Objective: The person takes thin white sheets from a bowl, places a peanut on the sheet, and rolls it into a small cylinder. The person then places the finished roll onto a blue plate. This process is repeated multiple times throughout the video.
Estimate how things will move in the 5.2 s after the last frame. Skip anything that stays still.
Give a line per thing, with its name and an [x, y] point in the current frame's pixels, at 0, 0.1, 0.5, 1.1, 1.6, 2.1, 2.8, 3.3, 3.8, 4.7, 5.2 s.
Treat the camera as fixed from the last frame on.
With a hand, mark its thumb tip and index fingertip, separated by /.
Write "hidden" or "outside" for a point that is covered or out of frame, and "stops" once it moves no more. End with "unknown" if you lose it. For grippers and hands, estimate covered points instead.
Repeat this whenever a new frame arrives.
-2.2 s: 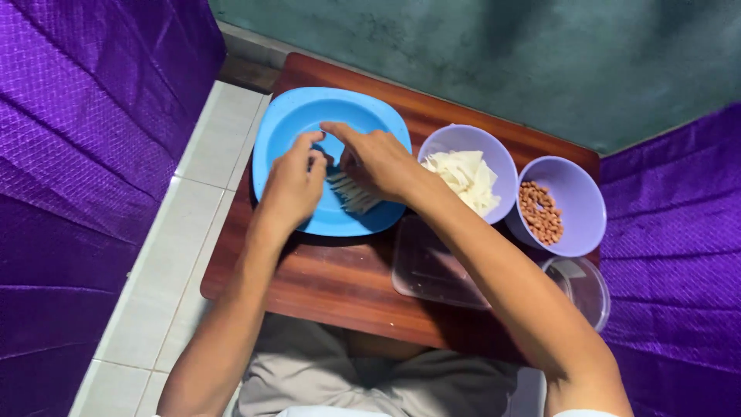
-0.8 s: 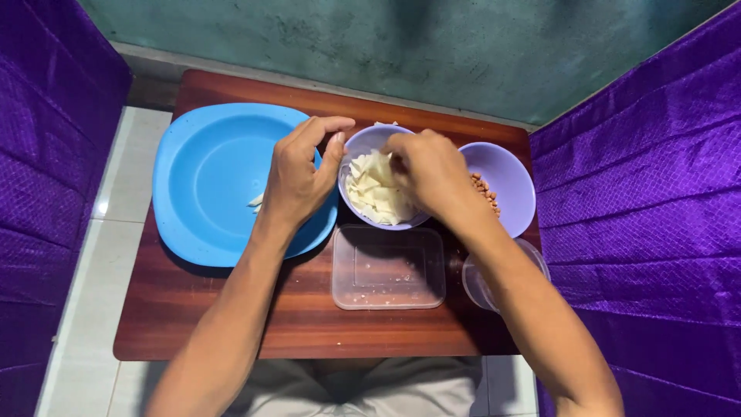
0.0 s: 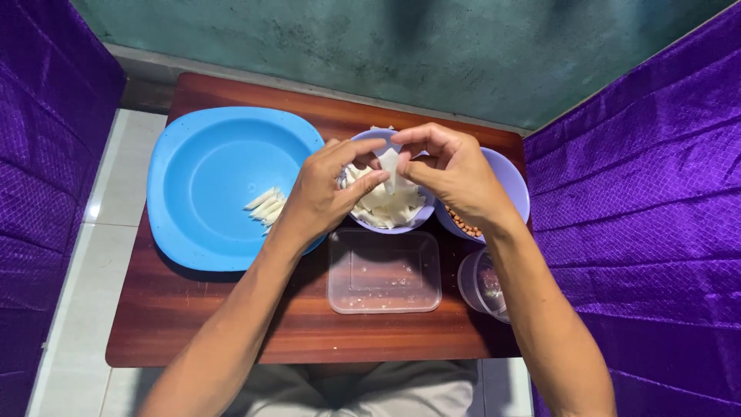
thin white wrapper sheet: [390, 167] [389, 169] [396, 176] [401, 204] [385, 256] [387, 262] [419, 258] [419, 258] [419, 258] [385, 261] [383, 262]
left hand: [385, 176]/[387, 144] [380, 172]/[386, 144] [374, 171]/[383, 139] [389, 210]/[395, 202] [364, 260]/[369, 250] [374, 263]/[378, 259] [428, 246]/[434, 239] [445, 202]/[460, 187] [451, 196]/[463, 182] [372, 272]/[370, 268] [371, 270]/[373, 268]
right hand: [396, 170]/[393, 136] [396, 172]/[394, 135] [404, 172]/[405, 137] [412, 208]/[416, 176] [391, 277]/[383, 252] [386, 277]/[386, 265] [487, 258]/[482, 247] [462, 197]/[456, 200] [460, 194]/[453, 194] [388, 278]/[382, 274] [384, 278]/[378, 272]

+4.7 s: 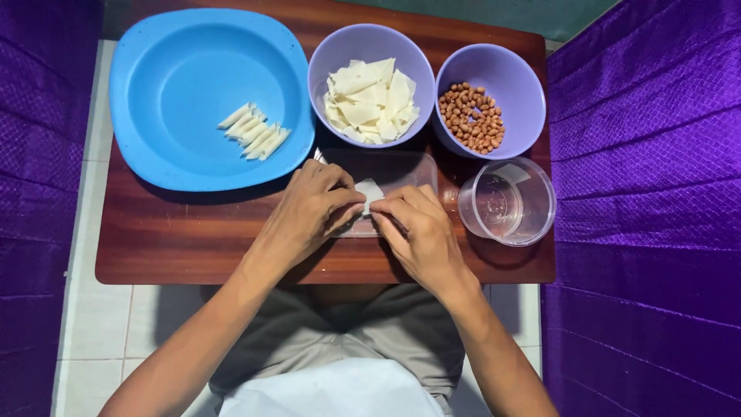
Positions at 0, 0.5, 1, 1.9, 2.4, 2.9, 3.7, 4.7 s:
right hand: [376, 215]/[369, 210] [372, 215]/[365, 208] [373, 211]/[366, 209] [367, 214]/[365, 208] [367, 218]/[359, 202] [371, 216]/[364, 195] [366, 214]/[366, 210] [368, 204]/[368, 202]

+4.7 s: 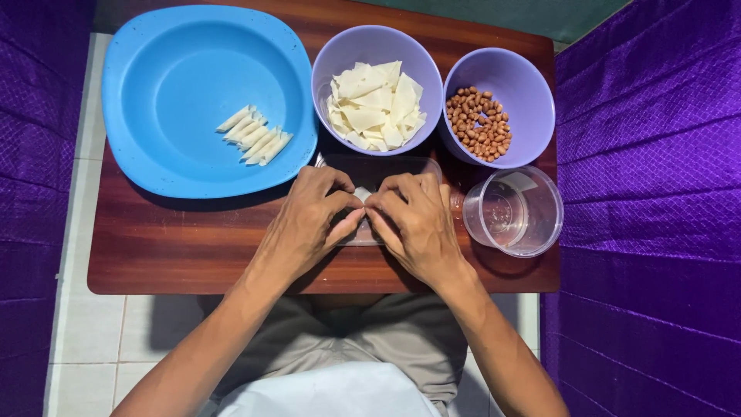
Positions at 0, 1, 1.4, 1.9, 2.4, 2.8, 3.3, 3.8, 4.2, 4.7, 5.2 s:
thin white wrapper sheet: [362, 196] [360, 196] [383, 212] [390, 218] [388, 216] [389, 223] [400, 227] [454, 220] [469, 220] [476, 231] [464, 231]
left hand: [361, 215]/[358, 209] [357, 206]/[360, 194] [350, 201]/[368, 182] [383, 224]/[390, 208] [400, 235]/[391, 227] [395, 236]/[394, 225] [401, 235]/[402, 232] [452, 226]/[451, 229] [464, 224]/[461, 230] [469, 238]/[469, 245] [464, 244]/[458, 238]
right hand: [368, 209]/[368, 207] [364, 202]/[367, 200] [389, 208]/[375, 222] [396, 210]/[380, 215] [394, 229]/[387, 221] [393, 234]/[390, 226] [412, 231]/[412, 223] [527, 205]/[497, 217] [515, 232]/[504, 214] [480, 243]/[481, 239] [475, 247]/[494, 218]

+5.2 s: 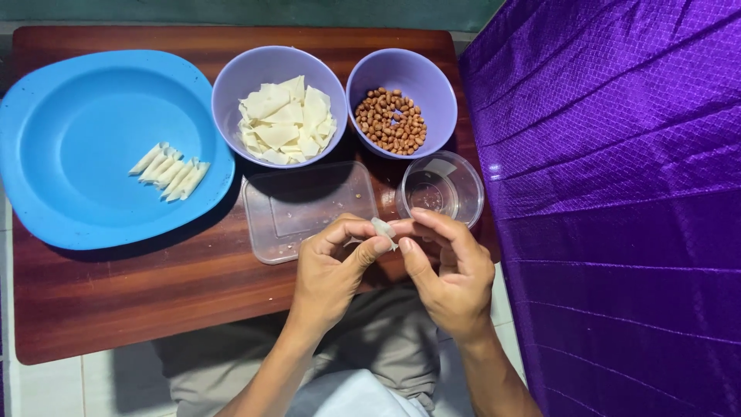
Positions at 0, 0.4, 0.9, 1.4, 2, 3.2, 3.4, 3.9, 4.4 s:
thin white wrapper sheet: [383, 232] [371, 237] [369, 245] [334, 262] hidden hidden hidden [131, 176] [131, 176]
thin white wrapper sheet: hidden hidden hidden hidden hidden hidden hidden [266, 135] [302, 197]
left hand: [391, 243]/[388, 238] [383, 251]/[376, 243] [381, 258]/[370, 246] [357, 282]/[340, 245] [76, 199]/[102, 217] [131, 113]/[106, 55] [202, 65]/[205, 28] [255, 134]/[264, 128] [284, 220]/[291, 211]
right hand: [397, 244]/[408, 214] [392, 258]/[416, 223] [390, 261]/[415, 237] [342, 270]/[351, 204] [160, 192]/[120, 137] [292, 136]/[257, 106] [297, 165]/[268, 138] [304, 154]/[289, 82] [331, 189]/[337, 137]

